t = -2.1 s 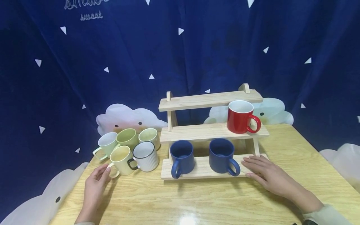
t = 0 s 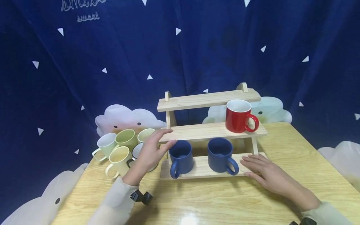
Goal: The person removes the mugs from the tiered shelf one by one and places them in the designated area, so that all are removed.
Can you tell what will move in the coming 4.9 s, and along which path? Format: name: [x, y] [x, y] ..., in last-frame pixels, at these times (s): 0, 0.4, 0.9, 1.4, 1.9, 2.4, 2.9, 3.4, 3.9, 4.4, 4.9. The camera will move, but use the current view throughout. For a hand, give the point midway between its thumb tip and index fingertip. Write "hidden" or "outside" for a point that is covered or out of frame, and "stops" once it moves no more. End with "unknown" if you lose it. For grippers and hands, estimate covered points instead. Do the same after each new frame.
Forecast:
left hand: [176, 136] [193, 135] [217, 131] [236, 128] [251, 125] [256, 124] [258, 119] [256, 119] [251, 123] [247, 124] [234, 125]

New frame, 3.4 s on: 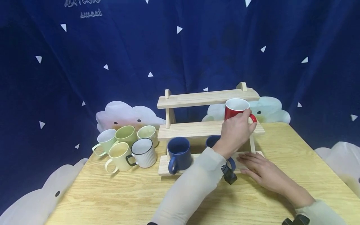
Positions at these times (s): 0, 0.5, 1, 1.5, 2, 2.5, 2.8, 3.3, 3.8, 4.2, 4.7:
red mug with white inside: [237, 112] [236, 113] [235, 115] [233, 117] [228, 118] [222, 119] [216, 117] [203, 112] [180, 112] [160, 115] [137, 121]
left hand: [254, 118] [249, 121] [245, 122] [232, 123] [219, 120] [210, 120] [206, 119] [191, 114] [166, 115] [145, 119] [122, 126]

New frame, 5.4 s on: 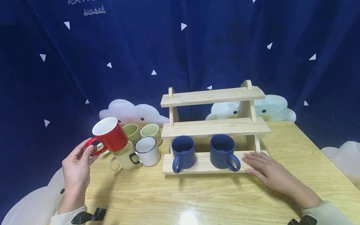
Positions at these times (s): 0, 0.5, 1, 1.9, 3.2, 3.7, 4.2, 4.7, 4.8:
red mug with white inside: [110, 135] [99, 146] [93, 153] [101, 158] [105, 156] stops
left hand: [94, 142] [84, 154] [79, 161] [89, 165] [89, 162] [98, 153] [123, 147] [147, 151] [152, 152]

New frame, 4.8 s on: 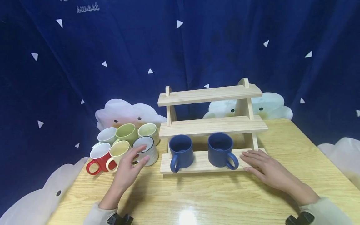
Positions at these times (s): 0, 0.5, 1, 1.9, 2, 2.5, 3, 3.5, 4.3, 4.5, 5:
dark blue mug: [181, 151] [181, 151] [181, 151] [182, 152] [182, 152] [181, 153] [179, 155] [173, 159] [151, 164] [146, 166] [130, 171]
left hand: [149, 152] [166, 157] [175, 161] [177, 163] [176, 163] [173, 161] [169, 160] [160, 162] [137, 169] [131, 171] [115, 177]

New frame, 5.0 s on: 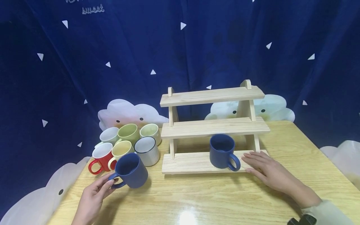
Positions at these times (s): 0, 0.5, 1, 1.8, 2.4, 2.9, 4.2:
dark blue mug: [132, 171] [111, 174] [101, 177] [98, 177] stops
left hand: [117, 177] [97, 182] [85, 187] [84, 187] [82, 180] [89, 169] [148, 159]

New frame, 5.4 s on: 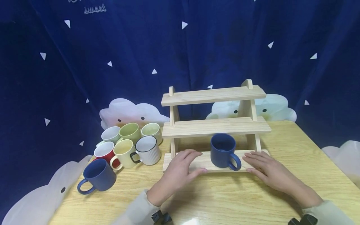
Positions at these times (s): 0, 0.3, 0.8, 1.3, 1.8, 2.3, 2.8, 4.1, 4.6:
dark blue mug: [223, 151] [223, 151] [223, 151] [223, 151] [223, 150] [222, 150] [218, 150] [212, 153] [207, 156]
left hand: [206, 162] [220, 165] [233, 166] [241, 163] [241, 163] [237, 165] [223, 164] [202, 157] [194, 158]

